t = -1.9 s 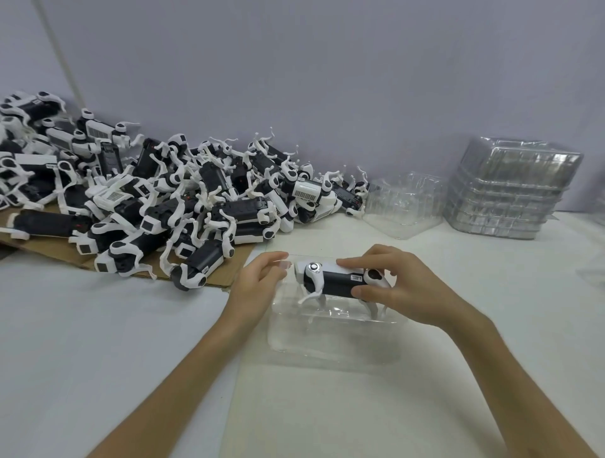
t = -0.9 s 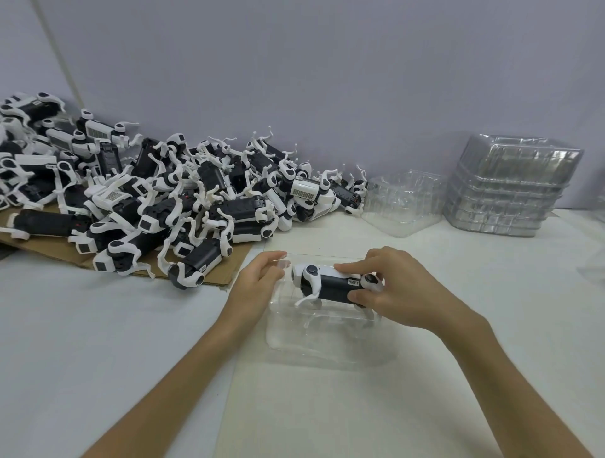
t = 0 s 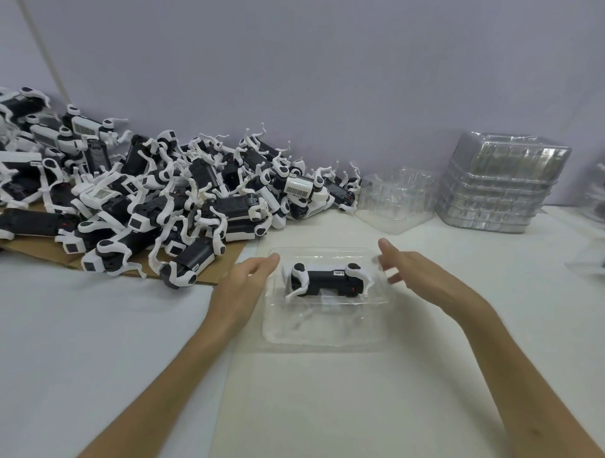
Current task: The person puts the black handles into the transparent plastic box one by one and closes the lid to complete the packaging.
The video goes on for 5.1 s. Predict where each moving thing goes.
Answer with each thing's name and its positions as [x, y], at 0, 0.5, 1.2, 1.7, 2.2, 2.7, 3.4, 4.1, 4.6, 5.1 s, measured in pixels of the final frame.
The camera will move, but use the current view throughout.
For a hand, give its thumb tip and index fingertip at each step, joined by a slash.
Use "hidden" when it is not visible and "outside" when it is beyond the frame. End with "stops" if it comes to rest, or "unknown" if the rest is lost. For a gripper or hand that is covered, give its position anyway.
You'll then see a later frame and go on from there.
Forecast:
black and white robot dog toy: [327, 281] [315, 245] [310, 243] [312, 252] [299, 248] [310, 255] [274, 239] [325, 257] [317, 252] [328, 277]
clear plastic tray: [325, 302] [316, 249] [313, 249] [312, 261] [288, 261] [307, 269] [272, 255] [328, 260] [317, 265] [332, 293]
left hand: [277, 253]/[278, 266] [297, 265]/[257, 212] [296, 267]/[251, 213] [292, 268]/[266, 228] [284, 257]/[249, 236] [304, 271]/[264, 234] [269, 250]/[232, 237] [326, 289]/[280, 249] [314, 273]/[261, 237] [283, 258]/[278, 243]
right hand: [378, 240]/[369, 263] [358, 253]/[364, 203] [351, 244]/[361, 211] [347, 262]/[359, 215] [352, 262]/[336, 237] [319, 310]/[294, 276] [317, 272]/[315, 260] [315, 282]/[322, 279] [315, 279]/[321, 263] [336, 259]/[333, 258]

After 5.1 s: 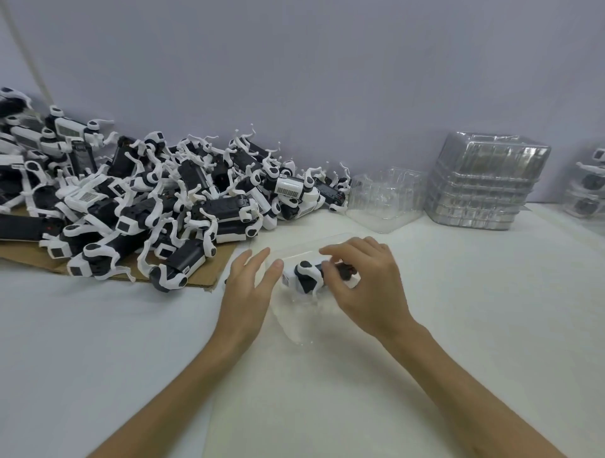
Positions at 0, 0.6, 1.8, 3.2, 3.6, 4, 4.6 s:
black and white robot dog toy: [320, 276] [369, 266] hidden hidden hidden hidden hidden
clear plastic tray: [321, 291] [373, 278] [580, 247] stops
clear plastic tray: [389, 196] [389, 196] [386, 195] [299, 237] [288, 241] [294, 238] [297, 235]
left hand: [274, 258]/[270, 243] [297, 292]/[306, 277] [257, 284]/[270, 277] [279, 259]/[293, 263] [282, 262]/[277, 274] [285, 255]/[276, 265] [275, 248]/[270, 254]
right hand: [327, 259]/[324, 258] [329, 267]/[331, 255] [387, 208]/[394, 185] [309, 277]/[317, 253] [311, 275]/[310, 243] [329, 257]/[326, 233] [345, 242]/[340, 222]

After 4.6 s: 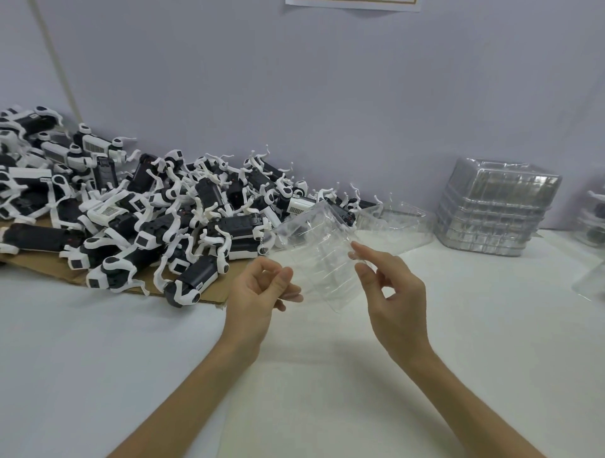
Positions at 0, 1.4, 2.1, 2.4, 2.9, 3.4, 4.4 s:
clear plastic tray: [312, 257] [309, 266] [309, 264] [316, 259] [330, 243] [360, 242] [333, 314]
clear plastic tray: hidden [436, 207] [399, 215] stops
left hand: [290, 269]/[284, 274] [245, 268]/[252, 270] [250, 270]/[259, 275] [249, 266]/[261, 289] [279, 288]/[288, 300] [269, 269]/[277, 258] [197, 281]/[198, 261]
right hand: [359, 266]/[354, 245] [472, 228]/[468, 211] [363, 224]/[368, 213] [343, 267]/[382, 248] [337, 275]/[338, 279] [383, 243]/[392, 225] [371, 283]/[353, 272]

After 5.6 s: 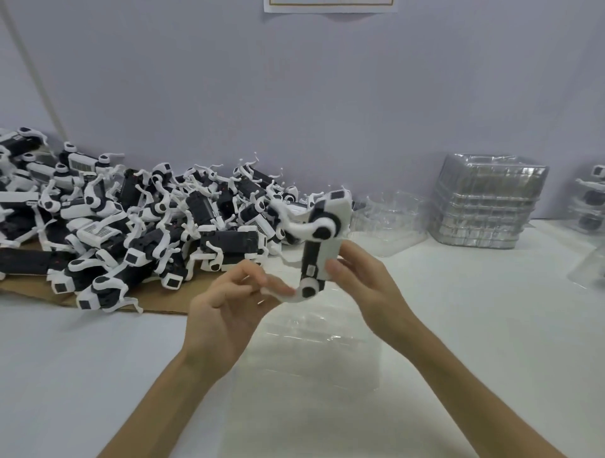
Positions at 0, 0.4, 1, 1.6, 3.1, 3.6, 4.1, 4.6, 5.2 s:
clear plastic tray: [320, 338] [320, 338] [320, 336] [327, 345] [332, 342] [333, 342] [333, 344] [336, 342] [335, 336]
black and white robot dog toy: [321, 246] [350, 254] [322, 287] [322, 292] [329, 298] [331, 301] [332, 305] [332, 312] [336, 318]
left hand: [255, 292]/[264, 291] [280, 301]/[275, 271] [273, 295]/[284, 276] [273, 294]/[291, 278] [283, 300]/[297, 275] [284, 303]/[296, 283] [286, 306]/[298, 286] [286, 301]/[301, 283] [290, 297]/[302, 297]
right hand: [328, 260]/[315, 251] [358, 243]/[341, 242] [330, 278]/[315, 272] [323, 294]/[315, 281] [339, 300]/[322, 277] [344, 303]/[324, 280] [344, 308]/[326, 285] [341, 315]/[328, 305] [361, 284]/[368, 316]

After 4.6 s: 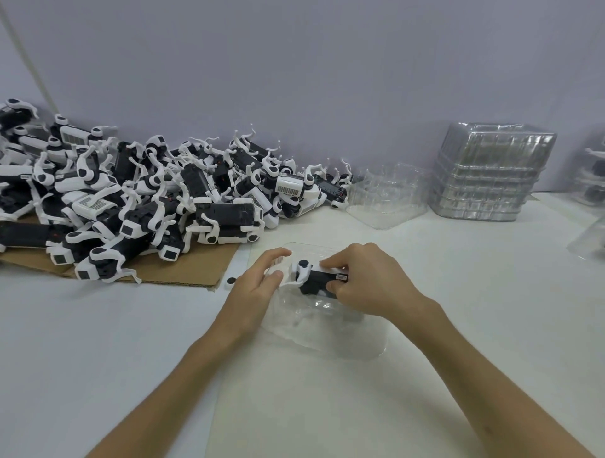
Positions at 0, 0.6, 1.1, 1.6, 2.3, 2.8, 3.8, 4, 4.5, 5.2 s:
clear plastic tray: [326, 307] [327, 302] [315, 254] [310, 254] [306, 245] [305, 250] [315, 267] [315, 277] [318, 283] [318, 277]
black and white robot dog toy: [326, 281] [329, 287] [313, 254] [310, 250] [305, 241] [306, 246] [315, 258] [316, 263] stops
left hand: [280, 271]/[295, 253] [283, 267]/[295, 266] [288, 277]/[276, 250] [283, 277]/[262, 242] [290, 274]/[260, 240] [291, 282]/[255, 236] [281, 258]/[260, 239] [279, 263]/[266, 243] [289, 269]/[287, 247] [287, 264]/[284, 250]
right hand: [334, 283]/[322, 274] [355, 254]/[363, 285] [344, 243]/[347, 211] [343, 254]/[336, 242] [349, 247]/[354, 214] [336, 244]/[341, 224] [343, 241]/[349, 244] [360, 244]/[365, 228] [321, 261]/[314, 273] [318, 259]/[314, 250]

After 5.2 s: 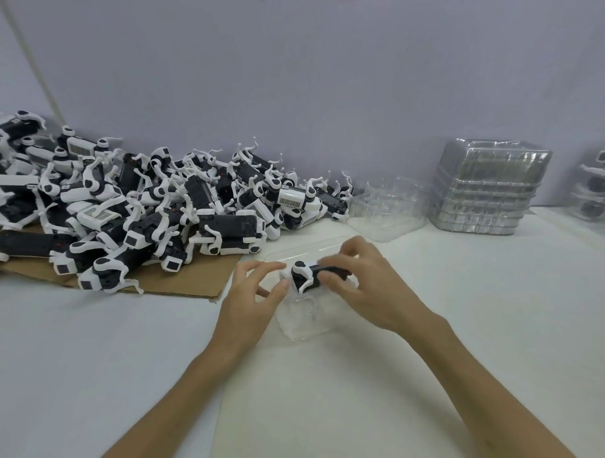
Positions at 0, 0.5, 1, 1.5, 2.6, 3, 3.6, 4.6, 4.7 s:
clear plastic tray: [321, 290] [355, 287] [416, 287] [561, 282] hidden hidden hidden hidden hidden
clear plastic tray: [389, 205] [389, 205] [389, 205] [389, 205] [380, 207] [393, 152] [317, 278] [354, 256] [375, 236]
black and white robot dog toy: [321, 276] [355, 276] [413, 275] [548, 264] hidden hidden hidden hidden hidden
left hand: [290, 277]/[287, 262] [281, 282]/[276, 254] [282, 286]/[277, 260] [285, 290]/[282, 263] [290, 296]/[292, 273] [292, 295]/[294, 274] [281, 273]/[266, 250] [322, 303]/[302, 251] [305, 280]/[309, 267]
right hand: [321, 271]/[317, 263] [304, 294]/[310, 265] [295, 256]/[308, 229] [462, 252]/[469, 247] [390, 209]/[390, 199] [378, 177]/[386, 165] [290, 329]/[276, 294] [343, 262]/[351, 257] [360, 257]/[366, 241]

